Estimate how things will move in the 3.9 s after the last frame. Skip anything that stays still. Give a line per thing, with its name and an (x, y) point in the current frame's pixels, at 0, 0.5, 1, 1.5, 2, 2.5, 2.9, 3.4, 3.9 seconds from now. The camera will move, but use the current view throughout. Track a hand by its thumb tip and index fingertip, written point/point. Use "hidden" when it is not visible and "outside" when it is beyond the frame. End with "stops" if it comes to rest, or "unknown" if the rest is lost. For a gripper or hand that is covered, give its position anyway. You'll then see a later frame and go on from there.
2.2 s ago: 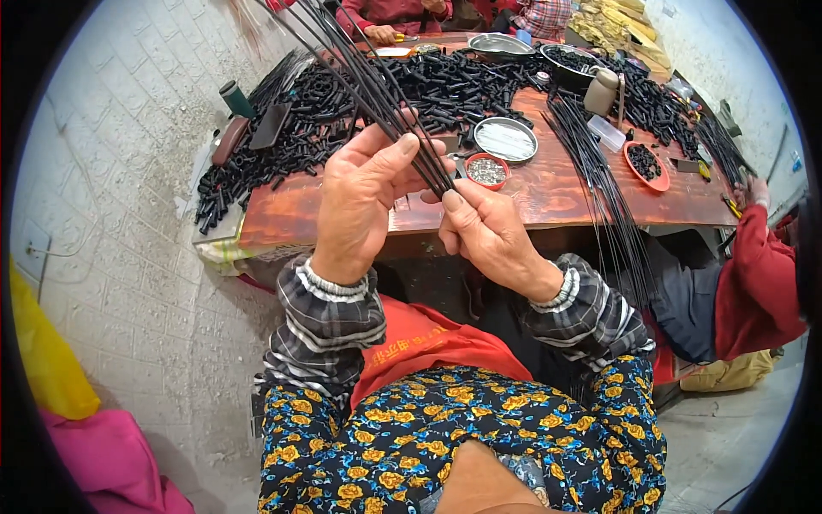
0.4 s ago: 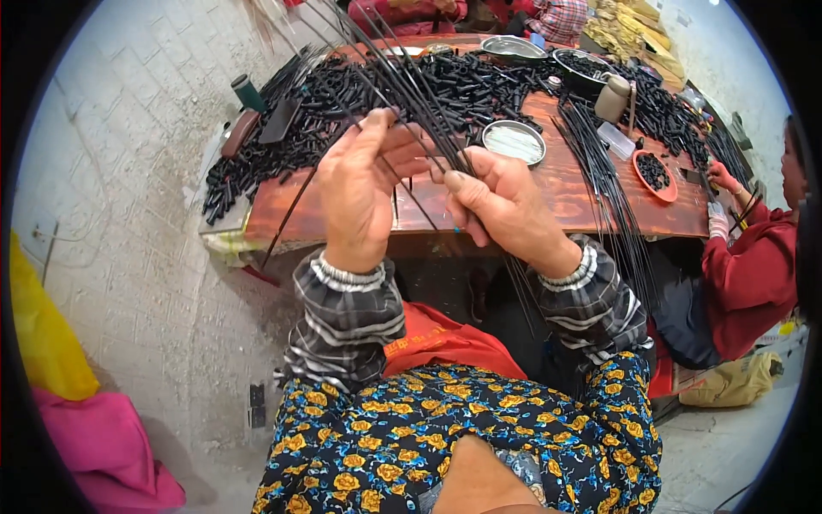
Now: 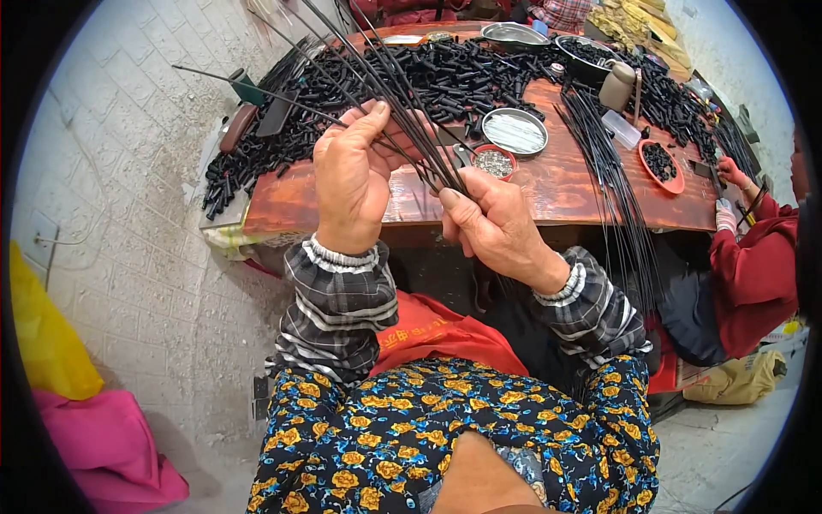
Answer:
bundle of black umbrella ribs: (424, 141) (421, 135) (417, 131) (417, 136) (426, 139) (416, 134) (454, 85) (493, 52) (438, 84)
left hand: (374, 105)/(386, 106) (374, 106)/(389, 108) (387, 104)/(389, 108) (395, 104)/(398, 108) (387, 99)/(404, 109) (377, 101)/(389, 105) (350, 98)/(358, 104) (229, 126)/(254, 98) (354, 85)/(382, 80)
right hand: (442, 194)/(437, 200) (448, 184)/(441, 190) (451, 186)/(445, 184) (451, 199)/(451, 192) (454, 185)/(436, 203) (447, 176)/(431, 194) (460, 125)/(457, 145) (494, 67)/(478, 83) (459, 120)/(443, 141)

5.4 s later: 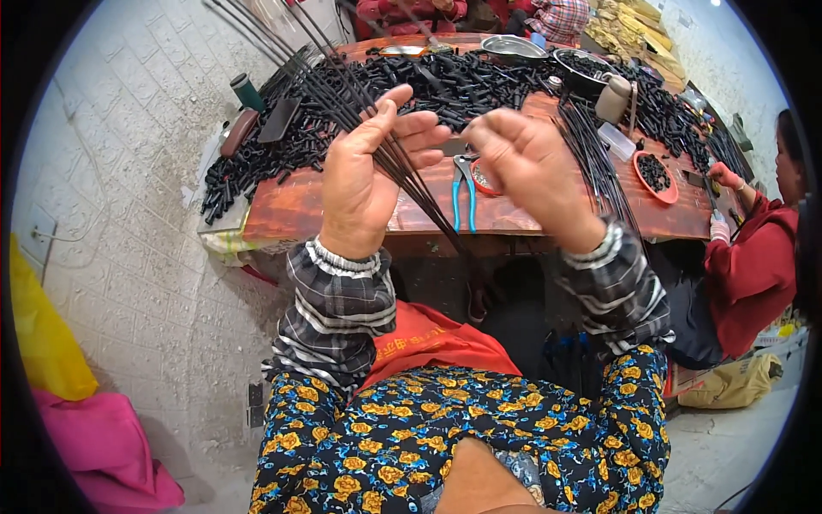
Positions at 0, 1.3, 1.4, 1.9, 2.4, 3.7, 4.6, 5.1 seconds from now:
bundle of black umbrella ribs: (379, 141) (416, 166) (415, 167) (413, 123) (389, 144) (388, 207) (417, 219) (438, 220)
left hand: (382, 101)/(409, 92) (415, 98)/(448, 96) (414, 104)/(445, 100) (422, 77)/(445, 79) (415, 156)/(436, 157) (383, 199)/(394, 197) (388, 122)/(409, 117) (388, 120)/(410, 115)
right hand: (475, 131)/(466, 143) (440, 244)/(416, 247) (427, 249)/(413, 255) (420, 197)/(428, 203) (414, 246)/(415, 243) (416, 270)/(421, 271) (441, 288)/(447, 269) (605, 312)/(598, 307)

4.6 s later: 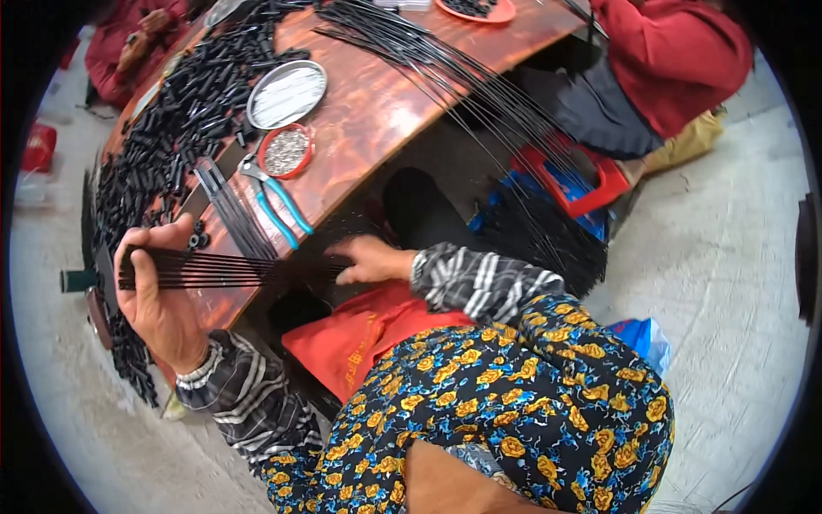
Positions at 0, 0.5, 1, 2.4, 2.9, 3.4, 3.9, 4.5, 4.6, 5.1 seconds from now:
bundle of black umbrella ribs: (250, 271) (257, 276) (241, 280) (240, 276) (232, 282) (236, 276) (228, 278) (206, 287) (212, 275) (219, 294)
left hand: (126, 269)/(135, 238) (127, 262)/(137, 228) (132, 265)/(139, 231) (131, 259)/(145, 227) (123, 288)/(136, 249) (117, 282)/(129, 239) (123, 278)/(136, 239) (126, 268)/(137, 234) (131, 253)/(144, 221) (143, 233)/(151, 206)
right hand: (337, 278)/(329, 254) (507, 181)/(494, 179) (600, 153)/(594, 135) (211, 194)/(221, 183) (214, 191)/(212, 185) (193, 195)/(202, 186) (184, 176)/(205, 160) (224, 140)/(231, 135) (250, 98)/(254, 91) (285, 77)/(287, 75)

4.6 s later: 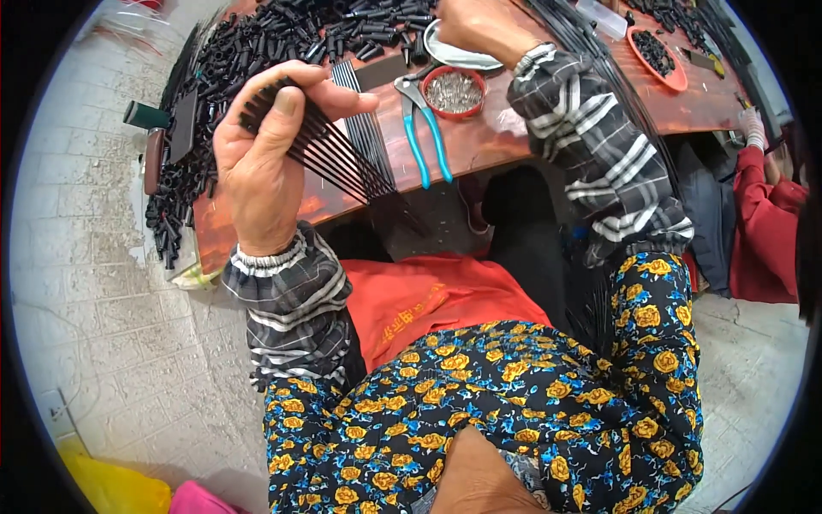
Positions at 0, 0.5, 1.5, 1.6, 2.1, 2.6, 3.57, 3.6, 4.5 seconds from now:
bundle of black umbrella ribs: (360, 176) (352, 199) (347, 202) (346, 205) (347, 202) (353, 206) (352, 198) stops
left hand: (273, 105)/(307, 81) (299, 93)/(323, 71) (291, 94)/(318, 77) (289, 94)/(317, 78) (303, 89)/(329, 73) (308, 88)/(333, 66) (315, 94)/(343, 84) (314, 94)/(342, 87) (333, 84)/(355, 94)
right hand: (430, 33)/(434, 29) (465, 32)/(465, 31) (358, 66)/(306, 64) (352, 67)/(300, 70) (362, 69)/(338, 63) (351, 36)/(324, 52) (325, 66)/(318, 71) (324, 68)/(317, 71) (311, 49)/(270, 35)

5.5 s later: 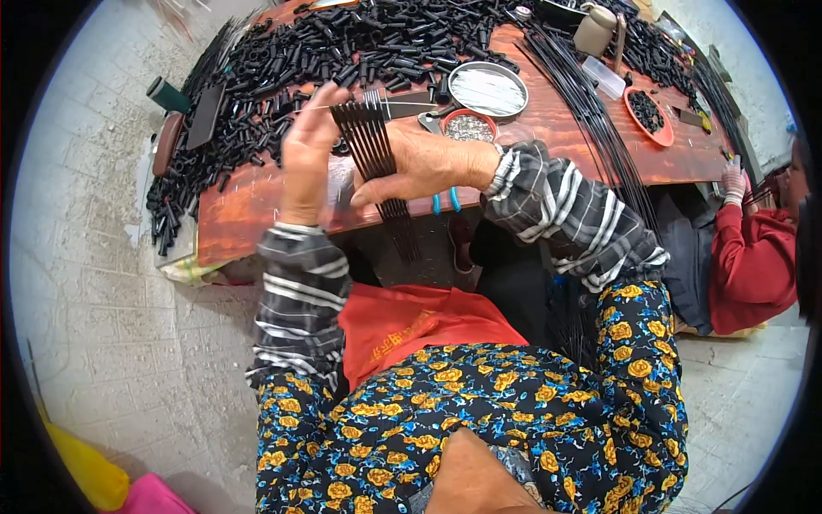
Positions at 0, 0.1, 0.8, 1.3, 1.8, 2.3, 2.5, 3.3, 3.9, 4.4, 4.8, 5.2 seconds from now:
bundle of black umbrella ribs: (388, 195) (381, 197) (388, 238) (386, 229) (389, 239) stops
thin silver wire: (375, 105) (365, 113) (378, 302) (369, 335) (359, 377) (359, 410) (350, 380) (327, 329) (345, 384) (294, 268) (307, 273) (309, 339)
thin silver wire: hidden hidden hidden hidden (385, 98) (380, 100) (381, 99) (378, 95) (374, 95) (357, 97) hidden hidden
left hand: (331, 111)/(334, 85) (366, 131)/(357, 97) (401, 161)/(390, 122) (404, 165)/(391, 128) stops
right hand: (364, 202)/(375, 181) (360, 209)/(364, 183) (459, 149)/(455, 138) (494, 87)/(494, 84) (406, 97)/(397, 95) (399, 101)/(387, 98) (402, 98)/(389, 96) (409, 83)/(386, 87) (390, 87)/(385, 90) (360, 90)/(368, 87) (459, 82)/(463, 77) (484, 76)/(482, 78)

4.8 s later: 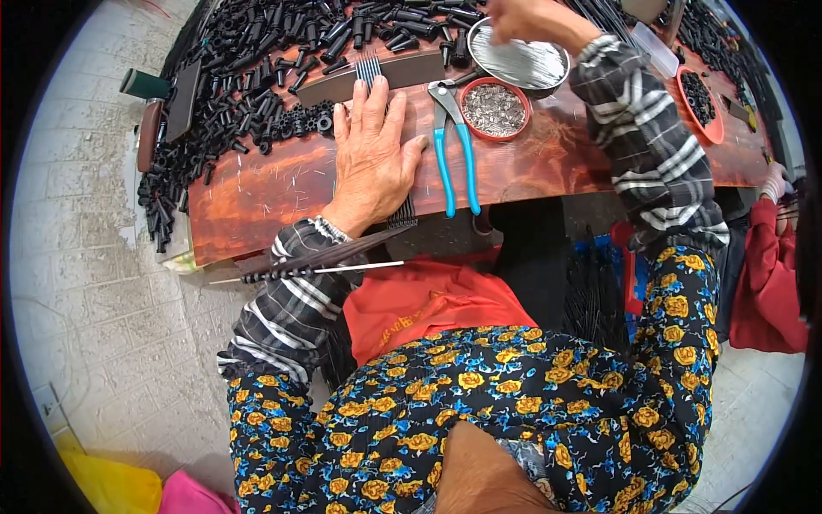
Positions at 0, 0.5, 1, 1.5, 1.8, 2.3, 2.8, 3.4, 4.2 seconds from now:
thin silver wire: (308, 271) (313, 344) (297, 342) (280, 350) (282, 356) (298, 362) (306, 358) (318, 359) (341, 294)
thin silver wire: hidden hidden (390, 48) (386, 51) (383, 51) (374, 52) stops
right hand: (483, 37)/(488, 31) (515, 33)/(512, 34) (422, 42)/(404, 47) (415, 47)/(403, 51) (415, 47)/(400, 52) (403, 47)/(388, 52) (395, 50)/(383, 49) (396, 48)/(382, 51) (382, 36)/(377, 32)

